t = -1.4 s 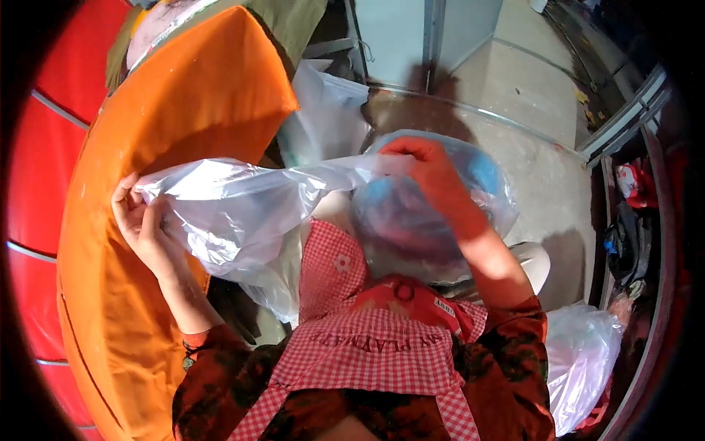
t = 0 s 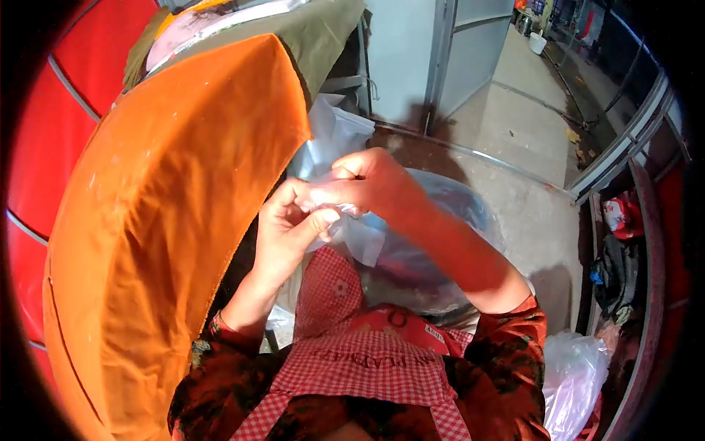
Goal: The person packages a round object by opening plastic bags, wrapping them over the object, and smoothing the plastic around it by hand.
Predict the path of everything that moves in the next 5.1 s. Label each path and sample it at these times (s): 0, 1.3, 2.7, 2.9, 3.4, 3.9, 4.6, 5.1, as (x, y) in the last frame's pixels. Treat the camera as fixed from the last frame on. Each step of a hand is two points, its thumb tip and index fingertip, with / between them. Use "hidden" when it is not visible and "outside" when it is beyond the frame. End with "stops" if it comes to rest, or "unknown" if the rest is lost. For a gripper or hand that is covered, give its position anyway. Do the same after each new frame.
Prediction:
clear plastic bag: (342, 226) (363, 172) (361, 163) (394, 15) (400, 147) (423, 94) (418, 127) (433, 125)
left hand: (331, 213)/(317, 208) (215, 242)/(223, 249) (298, 46)/(286, 57) outside (300, 128)/(298, 128) (287, 81)/(283, 70) (285, 121)/(296, 103) (302, 154)/(310, 146)
right hand: (316, 194)/(349, 207) (518, 73)/(511, 74) (464, 136)/(463, 138) outside (495, 136)/(494, 145) (543, 76)/(540, 72) (555, 128)/(547, 125) (522, 196)/(519, 192)

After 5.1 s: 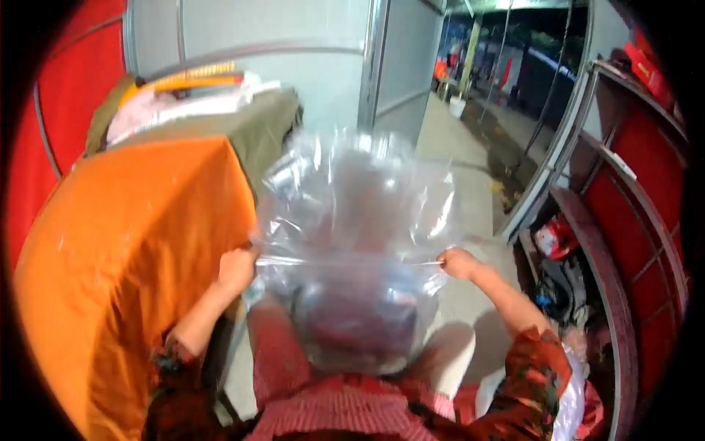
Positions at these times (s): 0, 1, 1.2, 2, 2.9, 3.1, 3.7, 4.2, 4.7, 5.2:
clear plastic bag: (355, 215) (345, 275) (341, 295) (362, 337) (349, 354) (339, 363) (360, 315) (364, 302) stops
left hand: (251, 247)/(257, 239) (227, 284)/(224, 284) (202, 287)/(195, 287) (252, 354)/(267, 326) (282, 334)/(291, 334) (286, 355)/(282, 355) (296, 273)/(295, 276) (305, 255)/(308, 247) (365, 264)/(369, 243) (372, 357)/(377, 334)
right hand: (440, 256)/(437, 253) (457, 319)/(462, 313) (437, 340)/(433, 318) (428, 383)/(426, 376) (402, 379)/(394, 370) (379, 384)/(376, 388) (425, 297)/(422, 293) (430, 269)/(429, 265) (424, 276)/(425, 278) (431, 270)/(431, 275)

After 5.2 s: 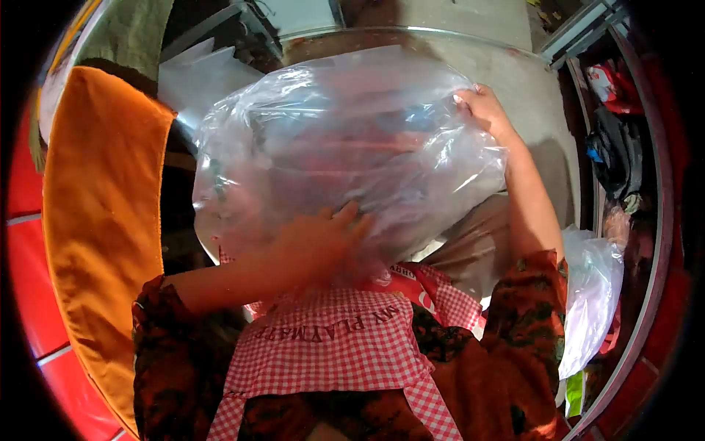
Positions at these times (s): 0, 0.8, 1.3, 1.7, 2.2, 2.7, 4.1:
clear plastic bag: (344, 160) (352, 150) (365, 159) (368, 164) (357, 169) (357, 162) (353, 163)
left hand: (358, 262)/(365, 218) (312, 161)/(311, 118) (369, 203)/(398, 156) (367, 215)/(397, 161) (366, 215)/(396, 160) (368, 210)/(396, 157) (378, 215)/(394, 154)
right hand: (455, 91)/(456, 99) (452, 89)/(451, 90) (468, 115)/(471, 91) (478, 201)/(473, 184) (464, 241)/(464, 237) (471, 190)/(463, 191) (432, 227)/(429, 219)

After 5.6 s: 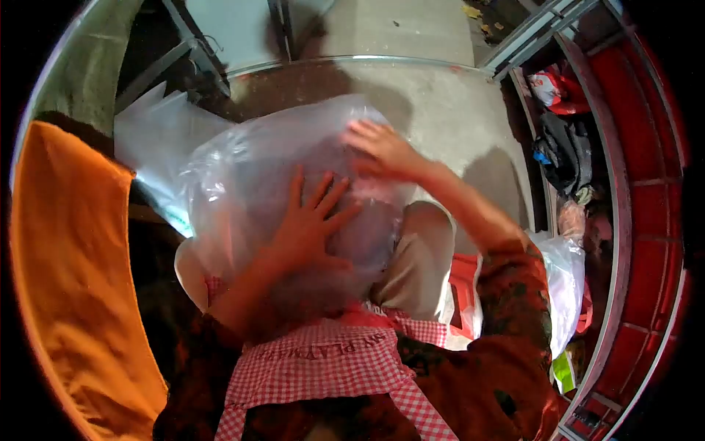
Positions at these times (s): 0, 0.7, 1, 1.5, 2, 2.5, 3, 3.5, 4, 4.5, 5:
clear plastic bag: (297, 198) (303, 186) (308, 206) (295, 219) (298, 214) (304, 205) (307, 205) (306, 204) (311, 212) (313, 217) (309, 222)
left hand: (345, 262)/(359, 201) (346, 261)/(356, 202) (343, 262)/(354, 205) (330, 238)/(334, 202) (239, 256)/(231, 225) (224, 194)/(230, 186) (257, 178)/(262, 175) (233, 165)/(238, 165) (236, 175)/(250, 177) (233, 204)/(229, 197) (297, 202)/(286, 163)
right hand: (355, 169)/(347, 139) (357, 91)/(350, 97) (369, 136)/(368, 139) (333, 170)/(338, 139) (333, 170)/(338, 139) (334, 172)/(336, 140) (334, 177)/(333, 141) (335, 173)/(333, 140) (336, 168)/(340, 138) (335, 170)/(339, 140) (330, 172)/(336, 147)

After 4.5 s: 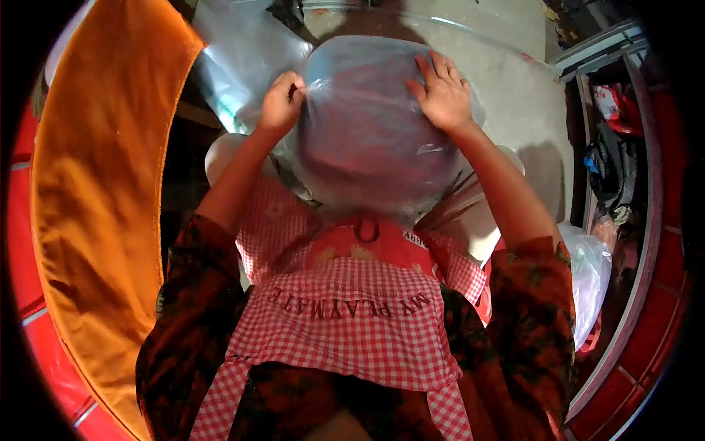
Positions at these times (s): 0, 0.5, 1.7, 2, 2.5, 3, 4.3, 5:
left hand: (301, 92)/(298, 85) (369, 103)/(367, 64) (368, 107)/(364, 66) (368, 107)/(366, 67) (369, 107)/(367, 67) (367, 108)/(368, 67) (330, 57)/(321, 44) (220, 62)/(215, 66)
right hand: (412, 84)/(421, 60) (407, 85)/(416, 66) (344, 236)/(343, 231) (440, 199)/(462, 175) (435, 183)/(437, 176) (440, 59)/(435, 66) (408, 107)/(419, 76) (412, 107)/(422, 77)

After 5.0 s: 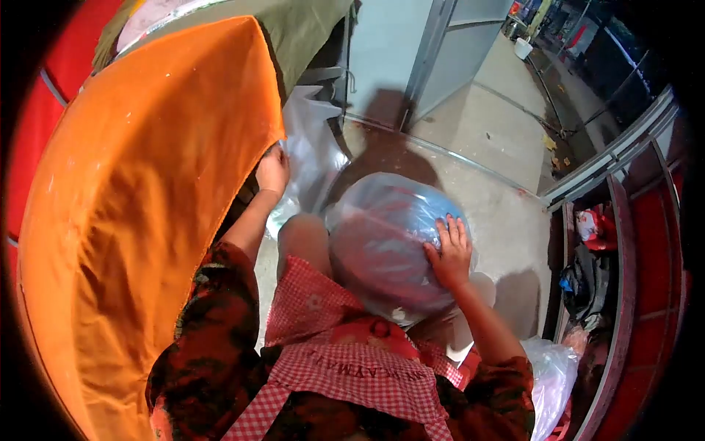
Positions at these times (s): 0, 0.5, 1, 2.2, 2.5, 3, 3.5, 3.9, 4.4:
clear plastic bag: (300, 165) (246, 262) (249, 292) (336, 273) (339, 269) (355, 258) (354, 258) (372, 239) (430, 214)
left hand: (287, 154)/(281, 156) (260, 337)/(259, 339) (252, 305)/(255, 302) (342, 272)/(341, 268) (341, 258)/(337, 258) (356, 268)/(359, 264) (341, 245)/(345, 249) (299, 233)/(291, 239) (295, 217)/(252, 148)
right hand: (429, 245)/(442, 223) (427, 246)/(442, 224) (403, 247)/(410, 222) (367, 265)/(373, 231) (351, 306)/(370, 278) (390, 268)/(383, 274) (388, 280)/(392, 275) (470, 212)/(475, 236) (596, 92)/(589, 116)

